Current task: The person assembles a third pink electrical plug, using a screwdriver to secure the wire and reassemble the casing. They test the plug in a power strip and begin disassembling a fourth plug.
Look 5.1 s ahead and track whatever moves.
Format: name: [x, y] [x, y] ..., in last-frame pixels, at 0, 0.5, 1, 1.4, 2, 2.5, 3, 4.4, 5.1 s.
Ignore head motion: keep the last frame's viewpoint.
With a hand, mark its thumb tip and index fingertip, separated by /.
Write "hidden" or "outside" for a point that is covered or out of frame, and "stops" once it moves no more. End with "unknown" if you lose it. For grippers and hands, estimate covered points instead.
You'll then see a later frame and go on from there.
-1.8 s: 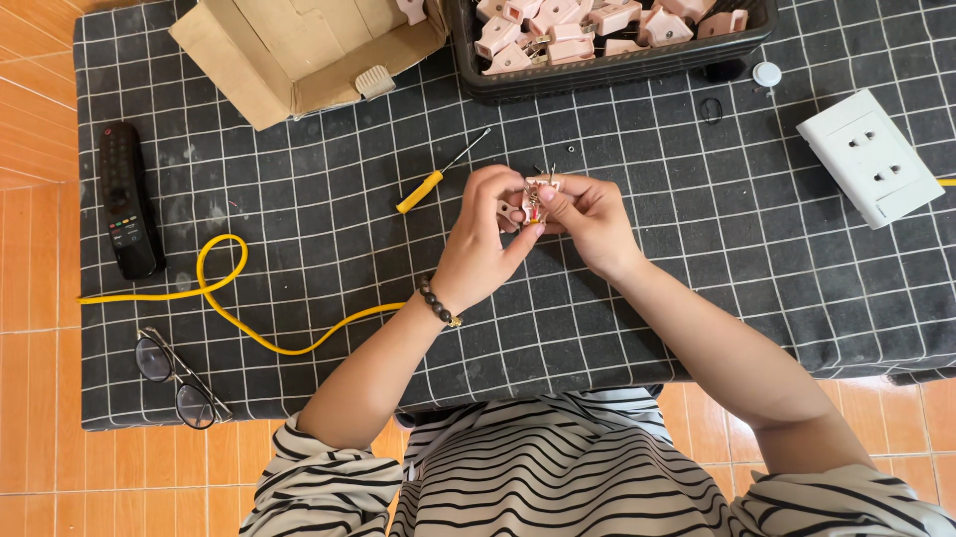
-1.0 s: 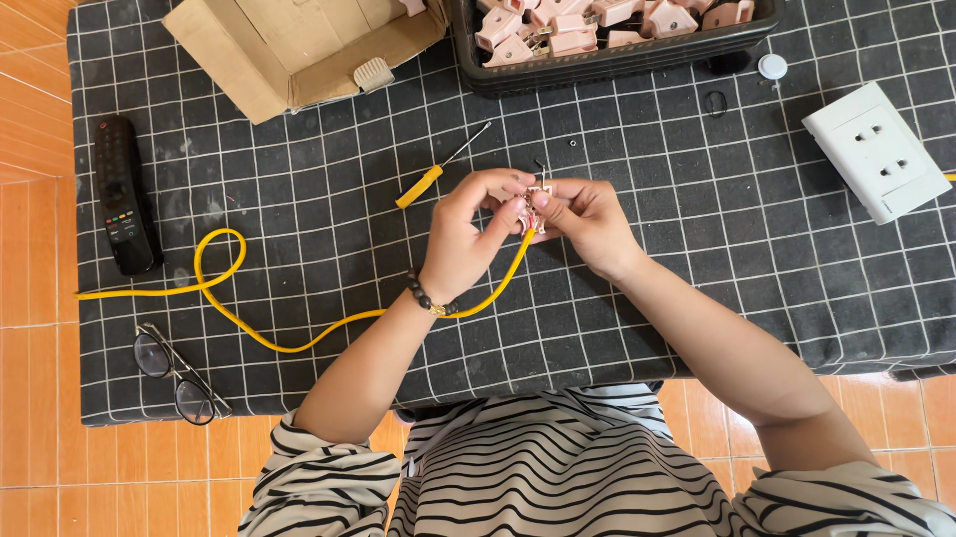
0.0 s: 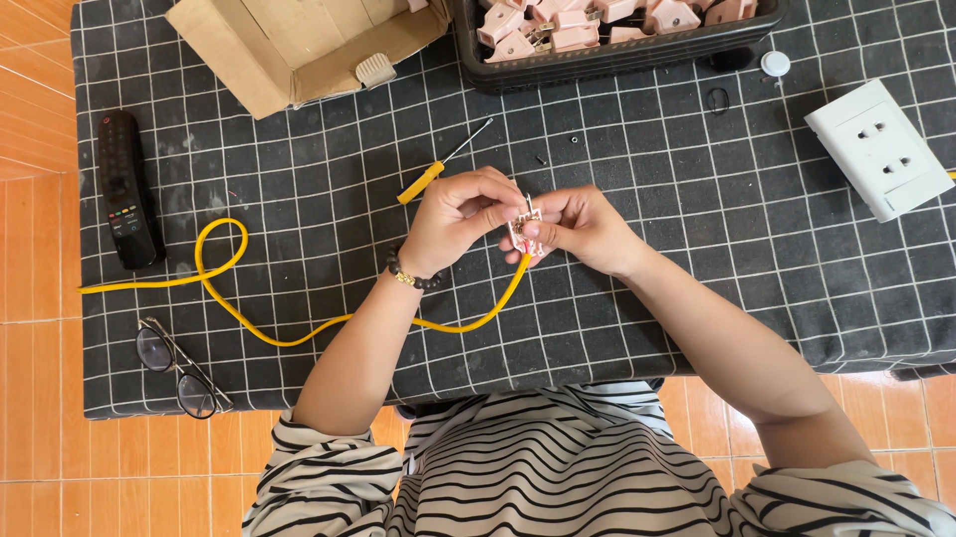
pink plug body with metal prongs: [526, 231] [538, 200] [540, 187] [541, 185] [535, 202] [540, 194] [542, 192] [534, 196] [503, 205]
pink plug cover: [508, 200] [508, 200] [508, 200] [508, 200] [508, 200] [496, 170] [536, 196] [534, 197] [506, 206]
left hand: [520, 209]/[524, 201] [523, 201]/[527, 157] [539, 211]/[540, 175] [539, 206]/[537, 171] [503, 186]/[509, 153] [502, 191]/[502, 147] [545, 229]/[547, 202] [526, 200]/[510, 169] [509, 183]/[499, 219]
right hand: [520, 231]/[503, 222] [533, 191]/[523, 186] [537, 179]/[531, 179] [537, 176]/[532, 176] [532, 193]/[520, 189] [535, 182]/[524, 178] [534, 186]/[526, 173] [521, 213]/[531, 139] [533, 200]/[531, 155]

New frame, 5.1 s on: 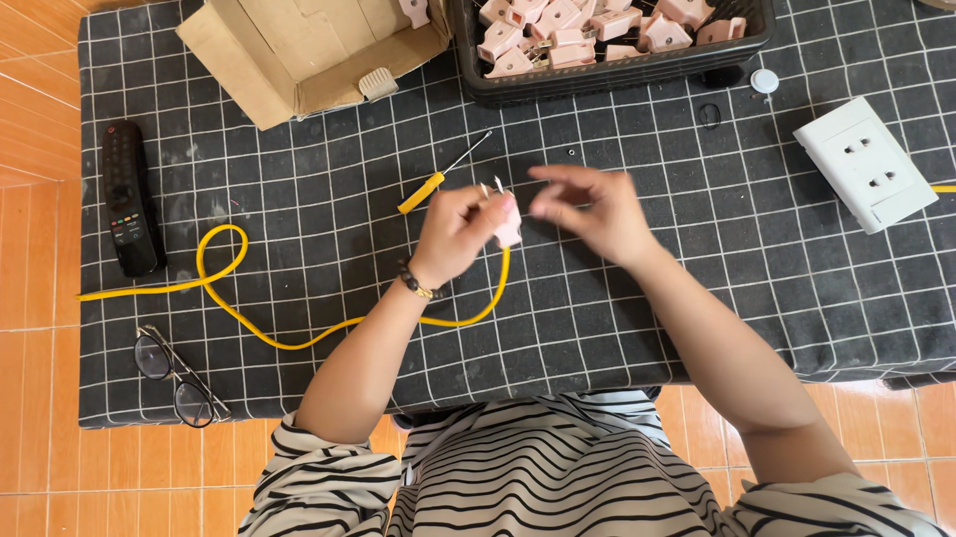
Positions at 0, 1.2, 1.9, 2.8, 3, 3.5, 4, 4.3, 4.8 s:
small black screw: [539, 172] [539, 172] [543, 175] [538, 185] [522, 195] [512, 206] [508, 211] stops
right hand: [532, 212]/[530, 168] [544, 176]/[549, 170] [549, 178]/[550, 174] [545, 190]/[546, 182] [527, 202]/[529, 192] [516, 208]/[517, 204] [516, 208]/[515, 207] [516, 214]/[514, 215] [514, 218]/[514, 218]

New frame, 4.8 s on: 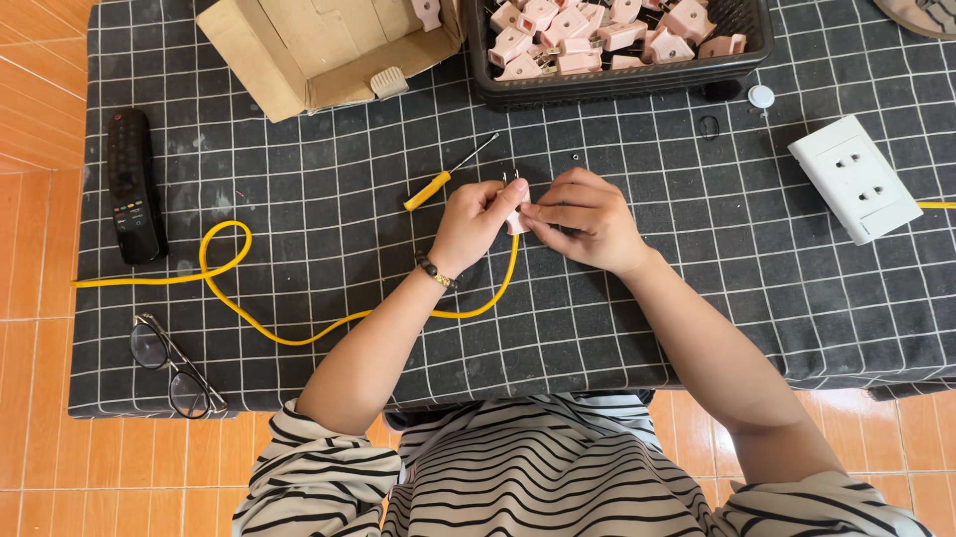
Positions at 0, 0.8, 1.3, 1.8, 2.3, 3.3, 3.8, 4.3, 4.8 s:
pink plug body with metal prongs: [515, 206] [514, 204] [514, 202] [515, 205] [517, 207] [525, 217] [524, 214] [527, 218] [564, 167]
pink plug cover: [515, 209] [514, 207] [515, 205] [516, 206] [519, 208] [525, 219] [525, 216] [528, 218] [564, 167]
yellow cable: [257, 327] [257, 327] [257, 327] [255, 326] [252, 328] [252, 324] [253, 327] [251, 326] [265, 302]
small black screw: [518, 209] [515, 213] [515, 205] [516, 206] [519, 208] [525, 219] [538, 204] [550, 188] [564, 172]
left hand: [525, 180]/[511, 223] [530, 177]/[512, 221] [521, 176]/[510, 219] [521, 180]/[510, 221] [526, 182]/[513, 223] [527, 189]/[516, 231] [529, 190]/[507, 225] [532, 196]/[507, 224] [456, 180]/[445, 158]
right hand: [524, 216]/[524, 216] [521, 218]/[521, 218] [540, 201]/[532, 189] [583, 166]/[585, 153] [583, 159]/[584, 158] [533, 208]/[520, 211] [527, 221]/[512, 211] [520, 232]/[514, 220] [556, 180]/[554, 172]

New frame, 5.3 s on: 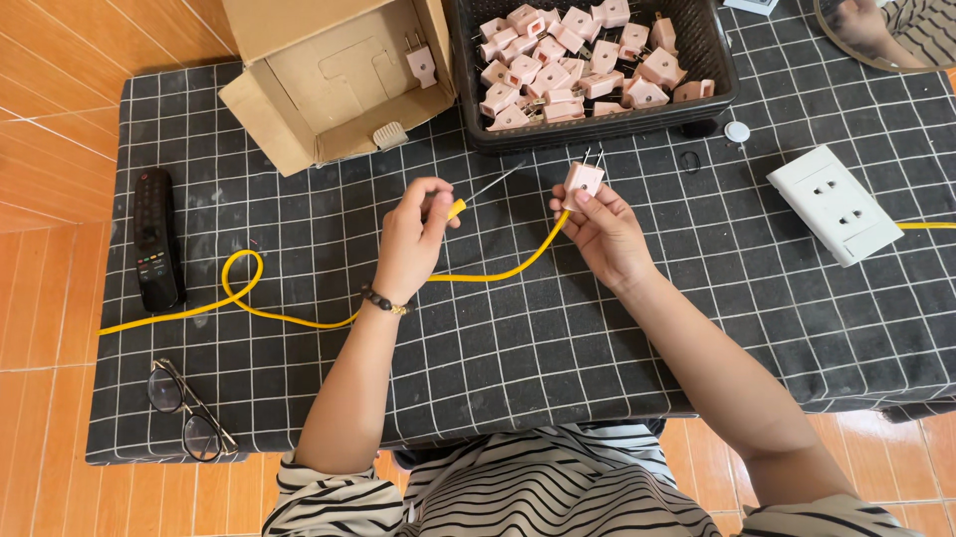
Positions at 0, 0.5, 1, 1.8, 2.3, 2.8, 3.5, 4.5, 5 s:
pink plug body with metal prongs: [581, 185] [578, 184] [576, 188] [572, 189] [568, 192] [567, 192] [570, 191] [565, 194] [563, 196]
pink plug cover: [581, 185] [578, 184] [576, 188] [567, 191] [562, 194] [561, 194] [564, 193] [559, 196] [557, 198]
small black screw: [581, 189] [577, 190] [575, 193] [565, 196] [561, 199] [560, 200] [562, 198] [558, 201] [556, 204]
yellow-handled screwdriver: [459, 206] [501, 227] [507, 234] [505, 227] [504, 228] [500, 226] [506, 225] [501, 228] [498, 229]
left hand: [450, 201]/[452, 190] [501, 240]/[499, 221] [504, 240]/[507, 233] [502, 239]/[495, 226] [499, 234]/[497, 215] [491, 229]/[490, 201] [495, 235]/[507, 212] [501, 236]/[495, 202] [499, 233]/[501, 212]
right hand: [577, 191]/[572, 184] [565, 199]/[571, 190] [558, 201]/[569, 191] [557, 206]/[575, 193] stops

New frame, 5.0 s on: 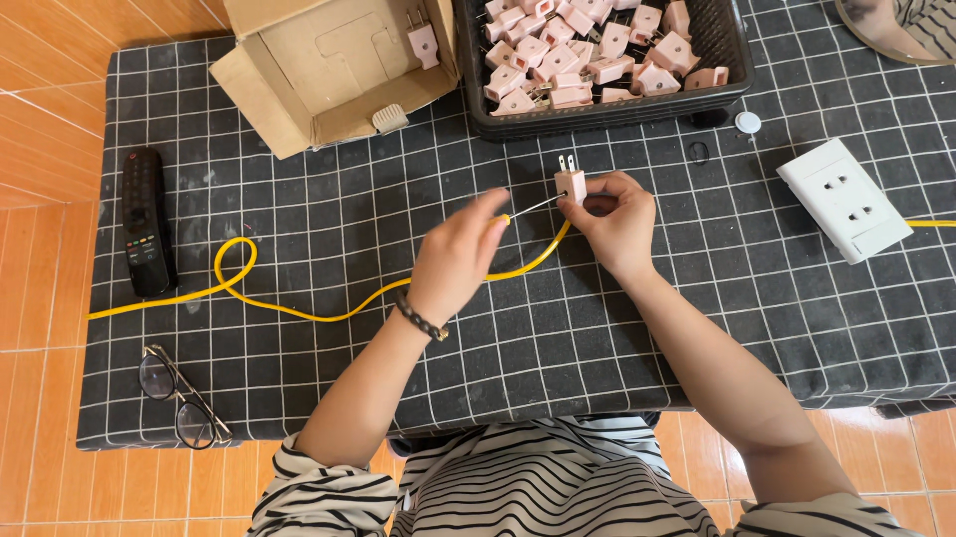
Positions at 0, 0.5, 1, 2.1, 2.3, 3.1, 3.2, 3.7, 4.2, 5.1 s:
pink plug body with metal prongs: [571, 186] [570, 192] [578, 188] [575, 189] [574, 190] [576, 189] [579, 195] [574, 238] [564, 252] [539, 259]
pink plug cover: [565, 188] [564, 195] [572, 190] [570, 192] [569, 193] [573, 189] [576, 195] [571, 236] [561, 251] [538, 258]
yellow cable: [281, 310] [285, 312] [286, 310] [284, 314] [283, 315] [285, 326] [284, 324] [282, 347] [278, 356] [262, 375]
yellow-handled screwdriver: [505, 219] [502, 226] [515, 227] [519, 241] [504, 228] [448, 183] stops
white power strip: [844, 200] [844, 200] [844, 200] [844, 200] [844, 200] [844, 200] [844, 200] [844, 200] [844, 200] [601, 209]
left hand: [505, 223]/[507, 202] [503, 227]/[512, 222] [505, 236]/[519, 221] [523, 251]/[542, 222] [510, 245]/[537, 212] [521, 244]/[530, 215] [572, 304]/[582, 294] [559, 280]/[564, 251] [556, 277]/[571, 269] [549, 289]/[546, 259]
right hand: [563, 201]/[579, 187] [563, 206]/[578, 192] [569, 199]/[588, 182] [567, 202]/[582, 182] [566, 205]/[582, 183] [584, 188]/[580, 155] [586, 192]/[580, 153] [577, 233]/[557, 220] [629, 172]/[640, 163] [597, 254]/[593, 173]

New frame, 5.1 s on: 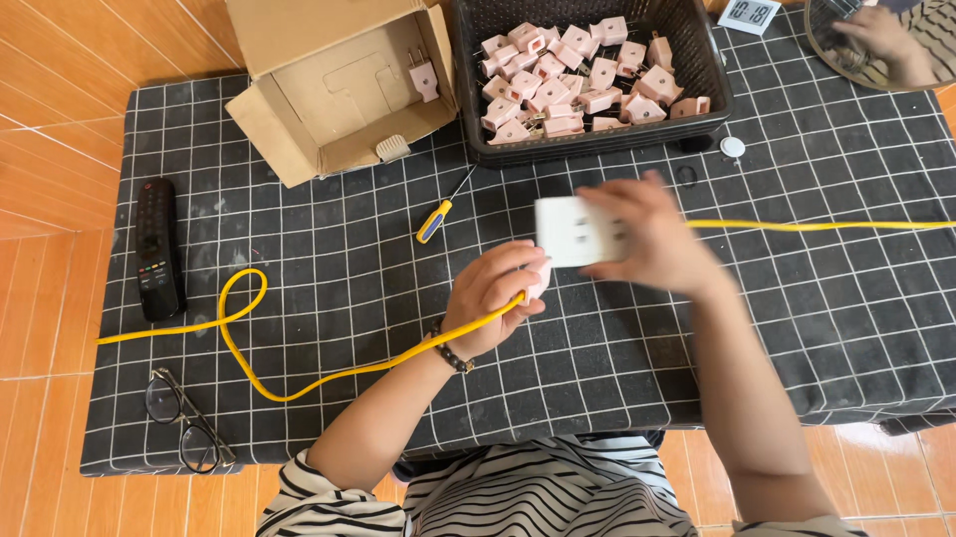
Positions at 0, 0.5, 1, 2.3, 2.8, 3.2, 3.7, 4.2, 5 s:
pink plug body with metal prongs: [536, 279] [523, 251] [526, 248] [520, 253] stops
pink plug cover: [535, 277] [520, 251] [523, 248] [517, 254] stops
white power strip: [595, 230] [549, 255] stops
left hand: [546, 307]/[543, 278] [540, 256]/[528, 235] [535, 266]/[531, 232] [530, 289]/[516, 212] [531, 289]/[520, 217] [529, 290]/[513, 209] [530, 289]/[517, 211] [530, 289]/[518, 212] [532, 289]/[523, 219]
right hand: [592, 274]/[586, 196] [533, 292]/[528, 231] [532, 293]/[529, 230] [545, 297]/[546, 208] [546, 295]/[549, 200] [546, 296]/[548, 206] [546, 297]/[548, 206] [546, 297]/[548, 205] [545, 296]/[538, 224]

